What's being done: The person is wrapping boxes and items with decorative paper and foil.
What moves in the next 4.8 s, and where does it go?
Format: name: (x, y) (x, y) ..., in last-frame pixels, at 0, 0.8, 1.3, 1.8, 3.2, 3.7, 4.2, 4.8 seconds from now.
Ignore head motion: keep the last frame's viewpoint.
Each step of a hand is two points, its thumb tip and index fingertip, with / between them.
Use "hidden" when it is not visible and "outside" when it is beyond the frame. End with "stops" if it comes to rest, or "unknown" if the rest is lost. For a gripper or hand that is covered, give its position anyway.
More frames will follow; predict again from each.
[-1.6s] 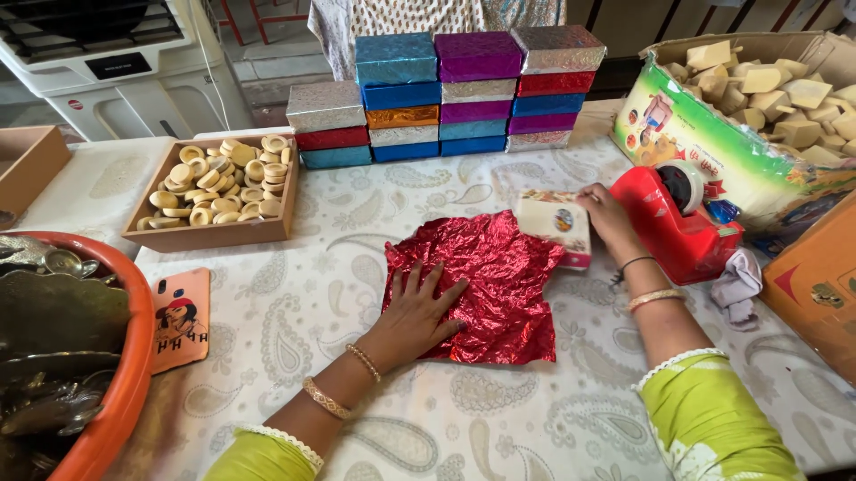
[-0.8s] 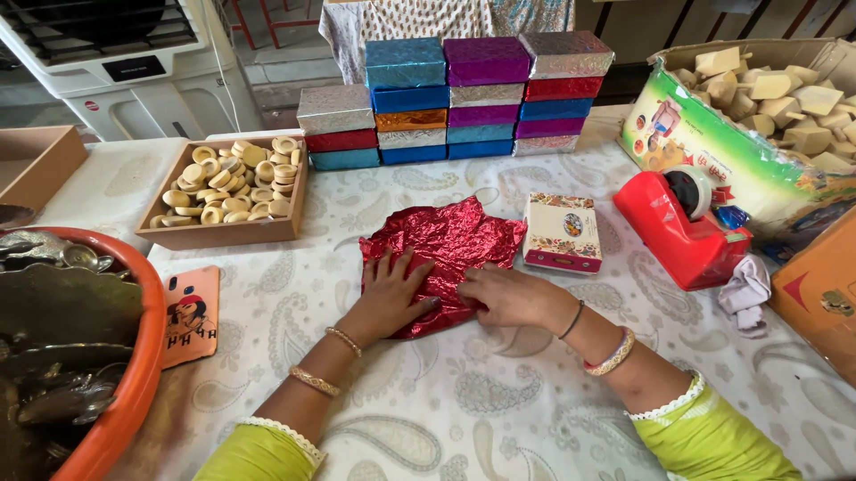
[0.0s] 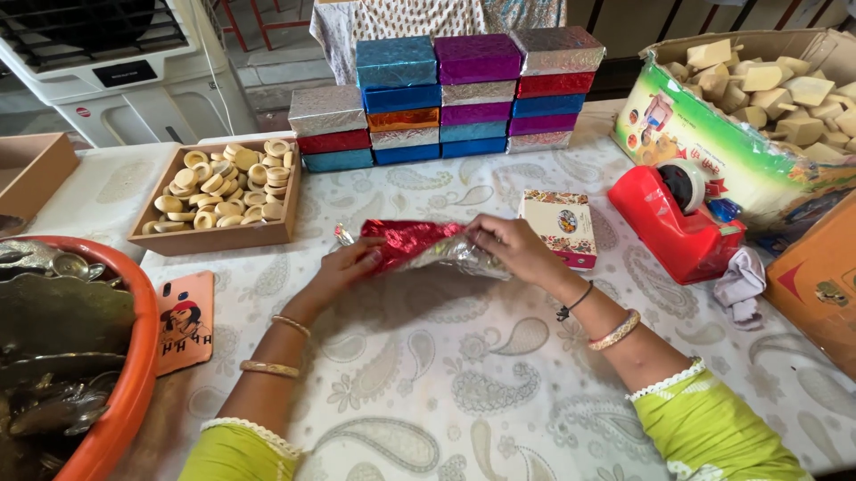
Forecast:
red foil sheet with silver back: (421, 247) (454, 275) (470, 294) (483, 296) (467, 284) (455, 311) (441, 316) (443, 318)
small white floral box: (558, 227) (558, 227) (558, 227) (558, 227) (548, 185) (452, 266) (451, 278) (451, 281)
left hand: (373, 261)/(384, 241) (388, 251)/(396, 242) (421, 275)/(410, 277) (426, 296)/(447, 272) (435, 297)/(400, 252) (420, 302)/(399, 249) (400, 280)/(390, 248) (383, 265)/(392, 240)
right hand: (472, 241)/(468, 239) (514, 202)/(513, 201) (504, 221)/(510, 214) (497, 223)/(505, 219) (545, 192)/(568, 140) (466, 289)/(434, 267) (454, 271)/(457, 259) (466, 259)/(464, 243)

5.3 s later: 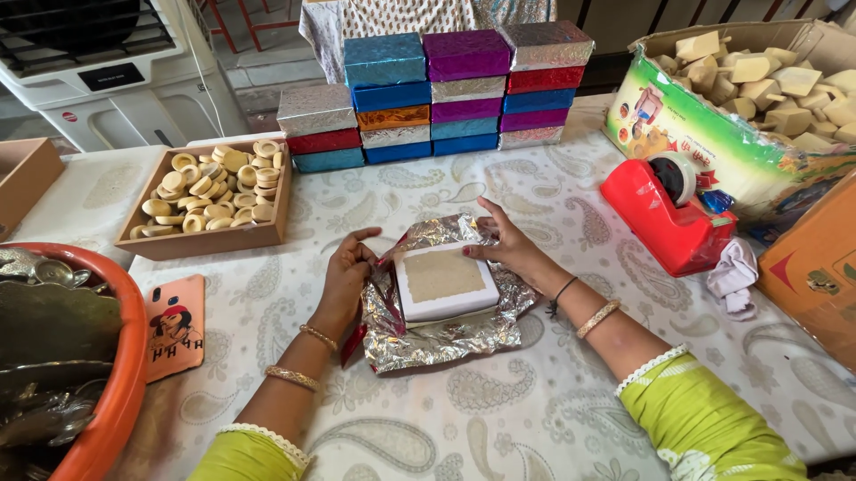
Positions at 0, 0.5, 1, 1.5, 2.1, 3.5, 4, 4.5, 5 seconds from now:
red foil sheet with silver back: (439, 321) (437, 324) (447, 327) (448, 329) (485, 330) (604, 389) stops
small white floral box: (445, 282) (445, 286) (455, 285) (453, 287) (468, 283) (524, 339) stops
left hand: (369, 270)/(376, 232) (355, 265)/(363, 265) (445, 299)/(427, 255) (443, 311)/(427, 267) (460, 327)/(459, 286) (554, 447)/(568, 420) outside outside outside
right hand: (465, 252)/(480, 199) (466, 257)/(462, 246) (468, 259)/(468, 251) (494, 253)/(486, 248) (496, 239)/(493, 224) outside outside outside outside

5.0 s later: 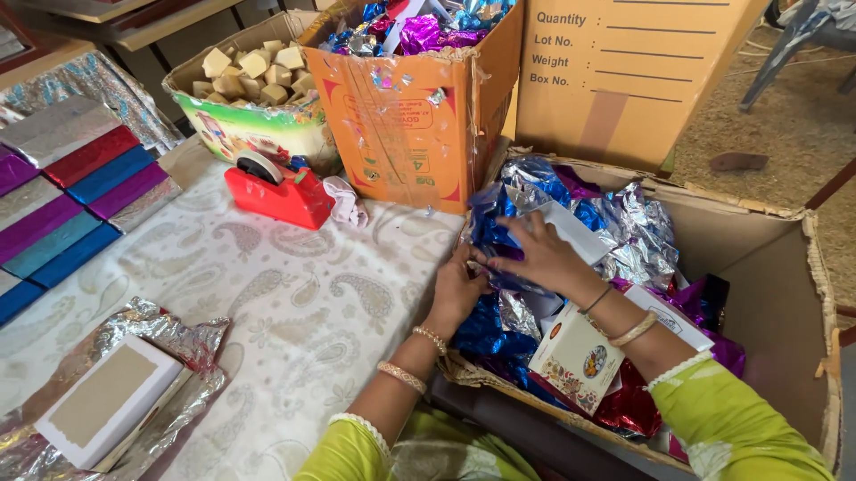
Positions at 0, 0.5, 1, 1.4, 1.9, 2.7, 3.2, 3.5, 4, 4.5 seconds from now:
purple foil sheet with silver back: (492, 254) (472, 237) (467, 255) (400, 249) (347, 283) (307, 296) (349, 321) (326, 335) (297, 331) (290, 331)
blue foil sheet: (506, 227) (516, 215) (521, 211) (518, 214) (519, 204) (508, 236) (509, 247) (509, 245) (504, 249) (498, 253)
plain white cardboard box piece: (572, 234) (572, 234) (572, 234) (572, 234) (595, 196) (588, 197) (584, 196) (584, 194) (593, 190) (582, 192)
left hand: (484, 276)/(483, 260) (444, 274)/(443, 258) (402, 280)/(404, 266) (316, 281)/(320, 266) (209, 314)/(217, 300) (163, 333)/(168, 320) (225, 340)/(213, 317) (415, 337)/(411, 285) (355, 305)/(360, 291) (354, 308)/(352, 304)
right hand: (494, 262)/(502, 222) (529, 253)/(522, 232) (542, 233)/(539, 216) (551, 234)/(547, 216) (557, 216)/(562, 195) (567, 216)/(575, 204) (561, 223)/(569, 208) (560, 224)/(567, 208) (566, 220)/(576, 208) (557, 220)/(565, 206)

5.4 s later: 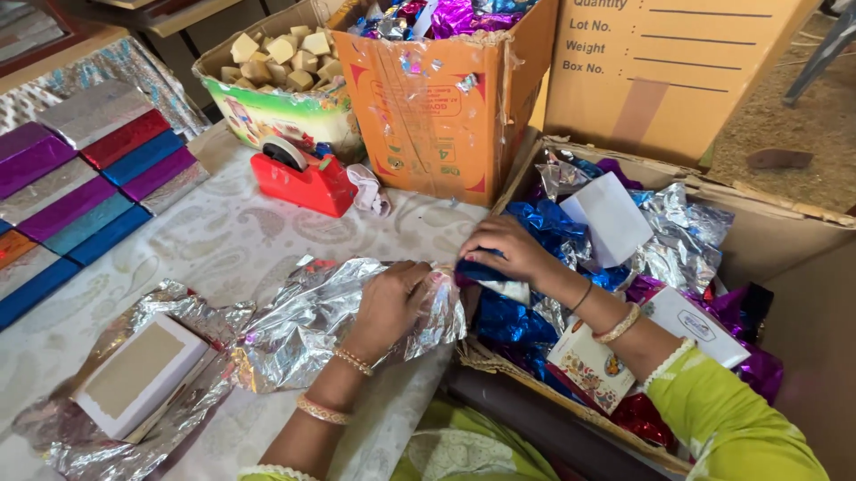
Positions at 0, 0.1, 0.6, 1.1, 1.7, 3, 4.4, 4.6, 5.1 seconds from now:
purple foil sheet with silver back: (341, 321) (340, 321) (339, 326) (322, 317) (401, 304) (412, 312) (576, 242) (542, 250) (456, 295)
blue foil sheet: (532, 240) (530, 241) (527, 244) (521, 252) (531, 249) (521, 283) hidden hidden hidden
plain white cardboard box piece: (607, 219) (607, 219) (607, 219) (607, 219) (607, 219) (591, 211) hidden hidden (642, 283)
left hand: (431, 283)/(429, 276) (426, 275)/(417, 278) (437, 280)/(432, 267) (417, 263)/(418, 261) (418, 265)/(419, 267) (447, 284)/(449, 282) (559, 264)/(558, 232) (562, 266)/(564, 230) (416, 302)/(431, 266)
right hand: (467, 260)/(465, 254) (468, 265)/(467, 260) (462, 273)/(458, 266) (459, 286)/(463, 277) (454, 275)/(451, 259) (585, 191)/(591, 185) (583, 226)/(578, 215) (569, 237)/(563, 228) (627, 247)/(625, 248)

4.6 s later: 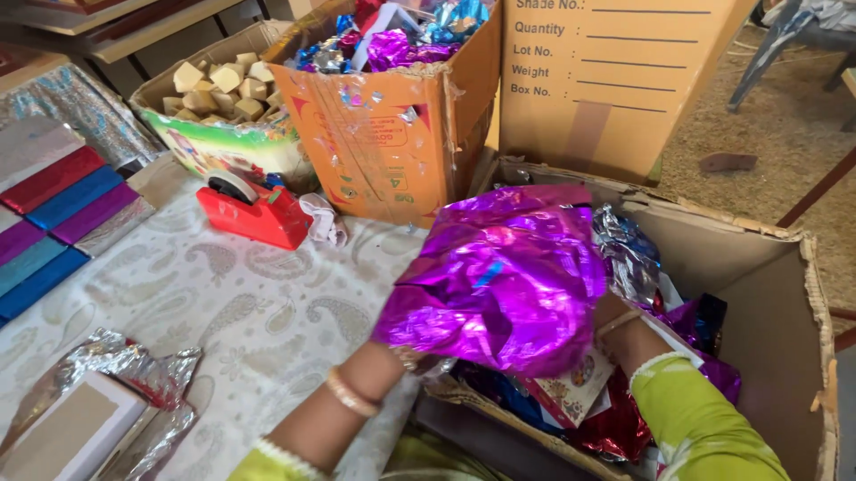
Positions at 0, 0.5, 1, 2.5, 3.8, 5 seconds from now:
purple foil sheet with silver back: (498, 281) (405, 337) (272, 396) (133, 422) (175, 404) (104, 454)
left hand: (519, 297)/(521, 257) (363, 347)/(379, 305) (207, 426)/(223, 381) outside/(238, 472) (101, 417)/(55, 408) outside
right hand: (535, 256)/(530, 246) (596, 262)/(595, 263) (345, 275)/(325, 236) (139, 330)/(134, 340) (143, 352)/(130, 353) (128, 410)/(103, 369)

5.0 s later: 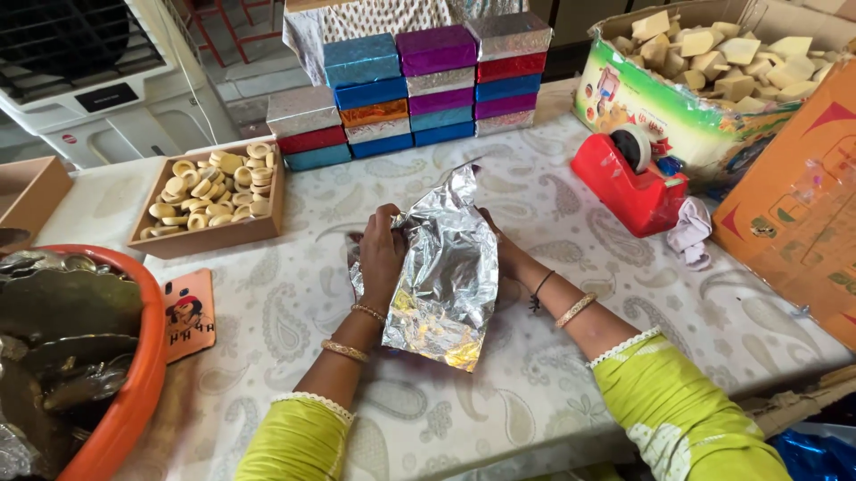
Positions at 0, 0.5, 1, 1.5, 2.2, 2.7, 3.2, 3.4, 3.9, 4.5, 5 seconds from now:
small white floral box: hidden (498, 233) (527, 214) stops
purple foil sheet with silver back: (441, 267) (432, 252) (454, 253) (447, 259) (448, 265) (449, 268) (446, 265) (451, 260) (446, 252) (433, 250) (440, 265)
left hand: (394, 231)/(393, 211) (382, 235)/(382, 216) (404, 252)/(413, 229) (405, 245)/(407, 224) (403, 224)/(402, 208) (420, 241)/(422, 230) (422, 239)/(425, 223) (426, 234)/(418, 214) (408, 220)/(410, 213) (462, 258)/(460, 249) (455, 275)/(432, 233)
right hand: (457, 249)/(459, 209) (490, 234)/(483, 201) (526, 191)/(534, 176) (470, 243)/(468, 213) (440, 280)/(444, 244) (442, 289)/(444, 238) (445, 294)/(441, 236) (446, 296)/(439, 232) (447, 296)/(441, 239) (456, 291)/(443, 248) (459, 247)/(465, 236)

